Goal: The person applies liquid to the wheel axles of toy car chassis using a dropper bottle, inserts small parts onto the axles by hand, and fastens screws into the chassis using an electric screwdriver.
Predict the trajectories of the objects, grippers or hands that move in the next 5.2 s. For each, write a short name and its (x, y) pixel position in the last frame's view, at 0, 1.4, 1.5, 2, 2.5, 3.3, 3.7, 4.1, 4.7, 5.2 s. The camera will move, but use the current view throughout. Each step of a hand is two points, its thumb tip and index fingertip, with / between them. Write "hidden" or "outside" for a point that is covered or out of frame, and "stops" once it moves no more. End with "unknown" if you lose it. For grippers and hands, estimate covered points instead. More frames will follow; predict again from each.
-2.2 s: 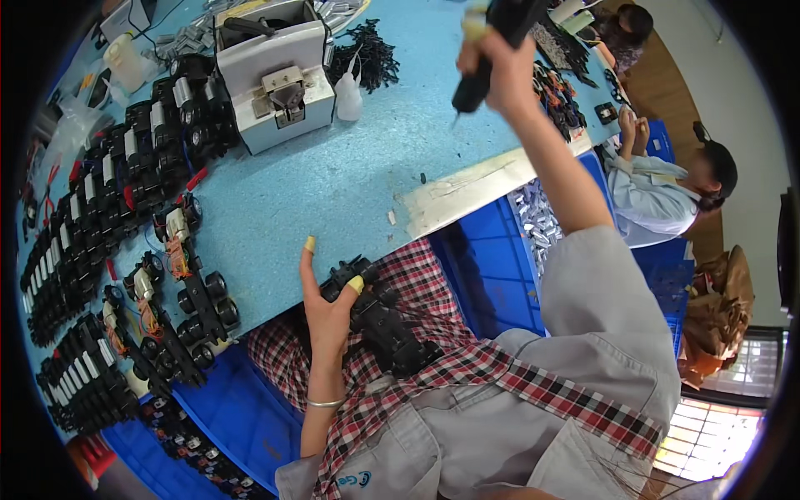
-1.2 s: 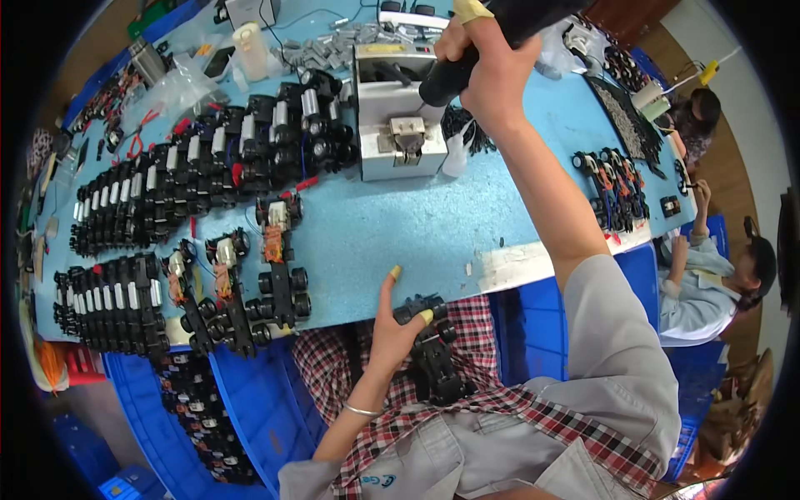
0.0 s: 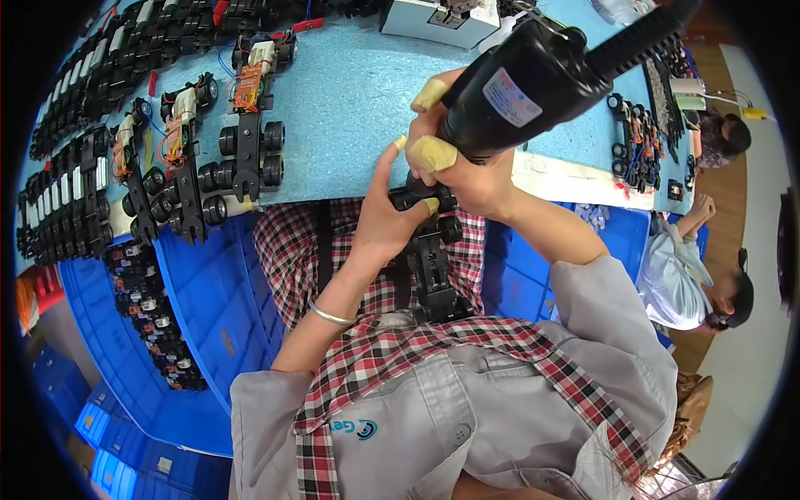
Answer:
black electric screwdriver: (512, 97) (562, 121) (561, 89) (520, 150) outside (570, 97) (562, 138) (551, 158) outside (544, 104)
black toy truck chassis: (430, 252) hidden hidden hidden (327, 106) stops
black toy truck chassis: (621, 140) (621, 140) (621, 140) (651, 149) (444, 253) (440, 248) (440, 250) (440, 249) (434, 246) (441, 248)
left hand: (434, 206)/(401, 148) (582, 178)/(603, 163) (619, 175)/(634, 168) (630, 146)/(652, 140) (442, 213)/(437, 171) (441, 210)/(426, 161) (439, 215)/(425, 164) (436, 209)/(411, 157) (432, 208)/(398, 147) (440, 207)/(403, 146)
right hand: (409, 148)/(425, 90) (564, 107)/(552, 117) (552, 96)/(541, 110) (528, 109)/(519, 105) outside (503, 95)/(501, 58) (470, 168)/(485, 106) (448, 180)/(481, 133) outside (451, 134)/(461, 93)

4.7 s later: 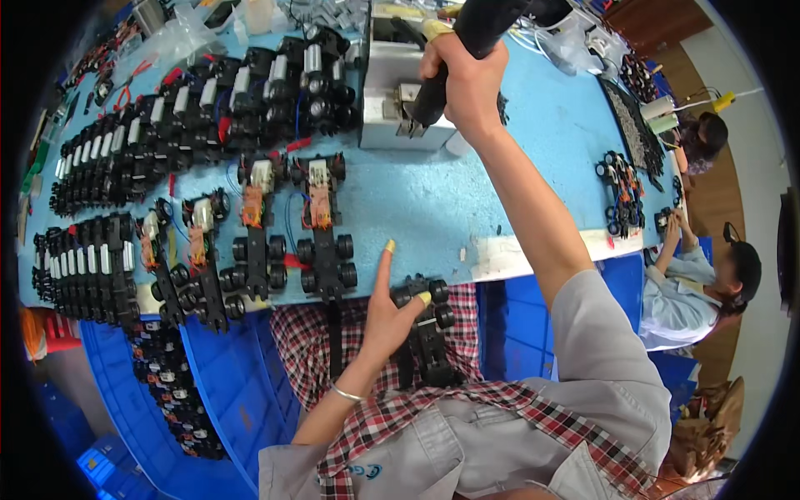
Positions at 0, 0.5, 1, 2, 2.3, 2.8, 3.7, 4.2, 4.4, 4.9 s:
black electric screwdriver: (469, 44) (491, 210) (483, 252) (585, 276) (636, 275) (646, 285) (667, 183) (458, 38) (449, 53) (507, 212)
black toy truck chassis: (429, 331) (435, 332) (432, 339) (489, 251) (506, 221) stops
black toy truck chassis: (612, 194) (612, 194) (612, 194) (612, 194) (611, 192) (406, 337) (452, 325) (429, 342) stops
left hand: (423, 299)/(390, 247) (430, 297)/(394, 246) (433, 296)/(391, 246) (602, 232)/(612, 217) (612, 231)/(612, 226) (408, 268)/(381, 202) (445, 280)/(438, 225) (426, 300)/(407, 258) (424, 295)/(406, 251) (430, 299)/(410, 254)
right hand: (449, 36)/(450, 31) (418, 249)/(424, 211) (400, 281)/(419, 237) (591, 313)/(577, 266) (624, 303)/(604, 261) (651, 307)/(625, 265) (669, 174)/(644, 140) (427, 32)/(427, 22) (441, 23)/(444, 39) (439, 247)/(446, 204)

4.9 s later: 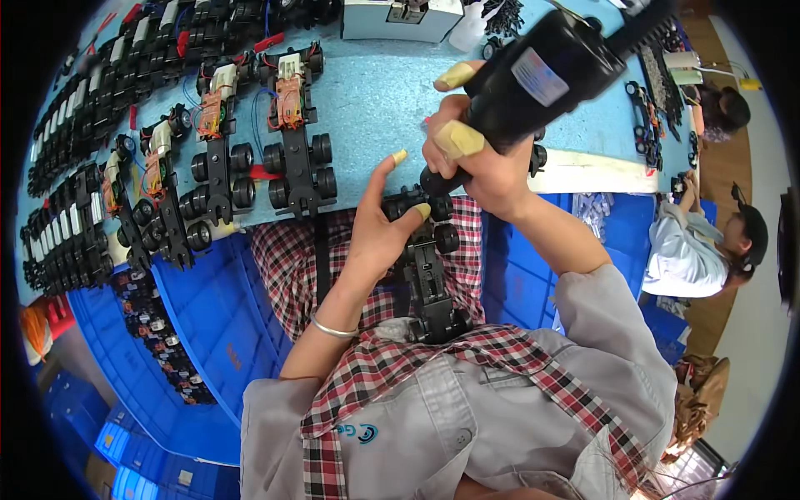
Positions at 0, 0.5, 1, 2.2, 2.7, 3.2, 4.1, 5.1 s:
black electric screwdriver: (525, 97) (508, 115) outside (451, 83) (681, 271) (656, 229) outside (510, 99)
black toy truck chassis: (428, 265) (423, 259) (423, 257) (415, 271) (590, 133) (554, 130) stops
black toy truck chassis: (642, 122) (642, 122) (642, 122) (642, 122) (642, 122) (595, 78) (438, 258) (431, 258)
left hand: (424, 213)/(399, 161) (420, 208)/(394, 157) (418, 210)/(398, 161) (411, 201)/(391, 160) (581, 170)/(614, 173) (595, 124)/(614, 118) (411, 202)/(393, 161) (420, 206)/(393, 159)
right hand: (433, 138)/(443, 85) (422, 162)/(434, 103) outside (413, 148)/(410, 103) (669, 297)/(663, 251) (649, 255)/(633, 218) outside (412, 140)/(427, 90)

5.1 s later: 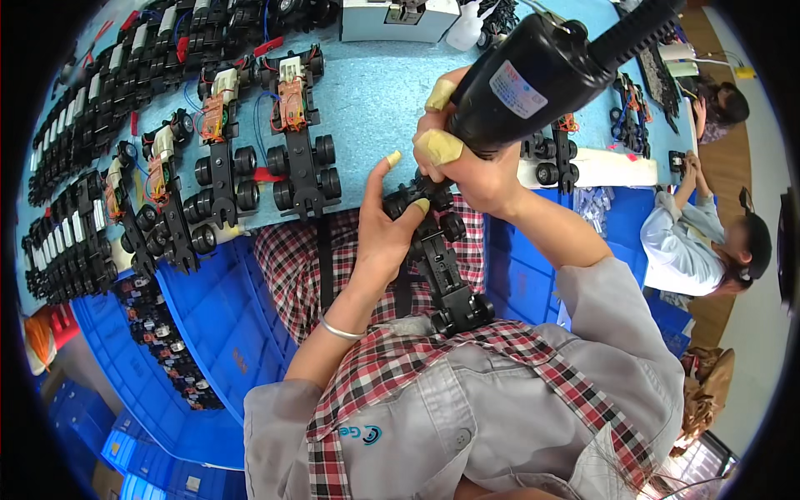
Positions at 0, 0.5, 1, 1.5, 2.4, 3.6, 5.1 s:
black electric screwdriver: (515, 97) (523, 5) outside outside (411, 60) (683, 244) (509, 99)
black toy truck chassis: (438, 256) (429, 258) (437, 250) (443, 251) (430, 266) (594, 133) (594, 133)
black toy truck chassis: (624, 115) (624, 115) (624, 115) (624, 115) (624, 115) (639, 105) (422, 259)
left hand: (426, 205)/(399, 159) (411, 207)/(384, 165) (422, 201)/(393, 154) (426, 199)/(399, 150) (414, 198)/(389, 161) (639, 94)/(644, 89) (417, 208)/(382, 159)
right hand: (420, 138)/(434, 90) (453, 49)/(451, 24) unknown

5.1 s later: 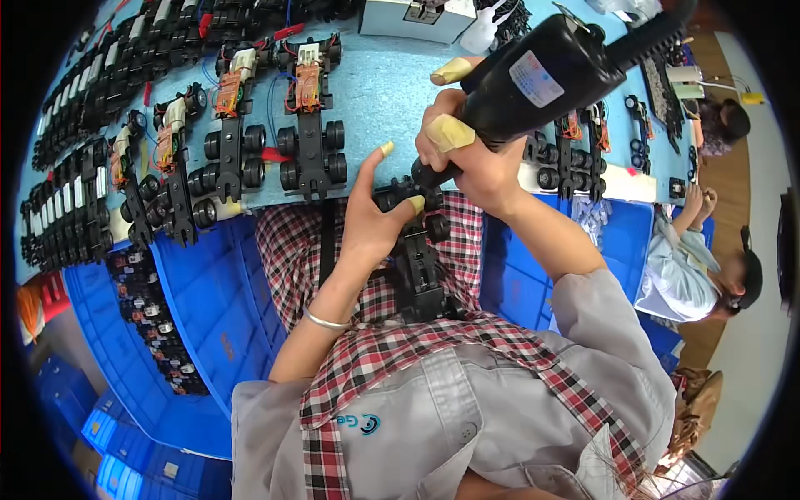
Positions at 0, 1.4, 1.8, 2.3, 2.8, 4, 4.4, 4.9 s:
black electric screwdriver: (515, 97) outside (461, 35) (480, 27) hidden (481, 101) (651, 80) (640, 218)
black toy truck chassis: (419, 252) (414, 247) (415, 247) (419, 242) (415, 248) (420, 252) (416, 228) (392, 132)
left hand: (418, 204)/(387, 153) (409, 203)/(383, 150) (413, 203)/(385, 152) (415, 200)/(390, 146) (416, 204)/(386, 153) (417, 201)/(383, 147) (431, 179)/(400, 112) (420, 177)/(436, 132)
right hand: (426, 128)/(442, 70) outside (414, 41)/(422, 21) (435, 24)/(437, 4) unknown

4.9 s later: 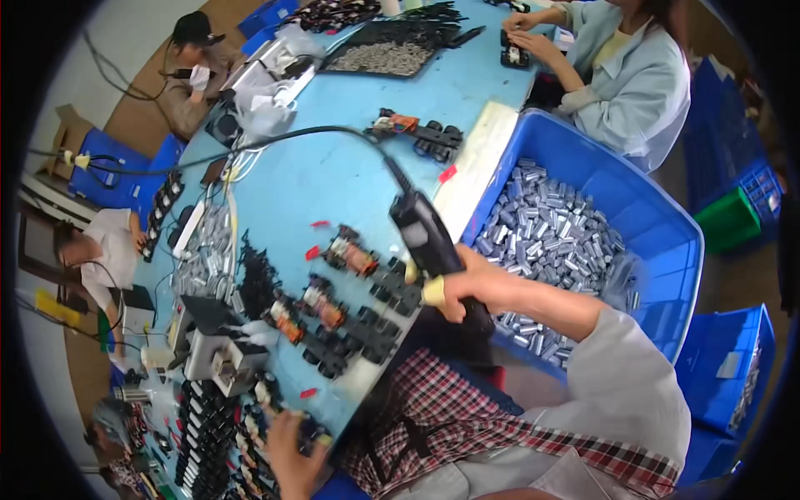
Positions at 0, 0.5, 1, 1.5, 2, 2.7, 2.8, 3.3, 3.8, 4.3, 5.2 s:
black electric screwdriver: (440, 260) (466, 230) (193, 318) (176, 356) (230, 401) (286, 410) (287, 406) (169, 350) (224, 386) (277, 408) (313, 145)
black toy truck chassis: (298, 425) (292, 419) (286, 413) stops
black toy truck chassis: (416, 132) (401, 126) (375, 447) (383, 437) (383, 436) (383, 435) (383, 433) (392, 431) (389, 435) (390, 436) (308, 386)
left hand: (319, 438)/(297, 418) (449, 129)/(445, 123) (358, 427)/(339, 407) (372, 414)/(348, 392) (371, 411)/(348, 393) (371, 410)/(345, 394) (370, 408)/(346, 391) (378, 407)/(352, 392) (372, 409)/(343, 393) (372, 408)/(344, 392) (363, 418)/(356, 412)
right hand: (436, 297)/(416, 290) (458, 302)/(435, 262) (164, 317)/(192, 310) (170, 365)/(167, 359) (237, 411)/(246, 408) (296, 437)/(282, 413) (297, 433)/(283, 411) (171, 365)/(170, 357) (215, 389)/(233, 390) (291, 441)/(271, 422) (301, 158)/(307, 135)

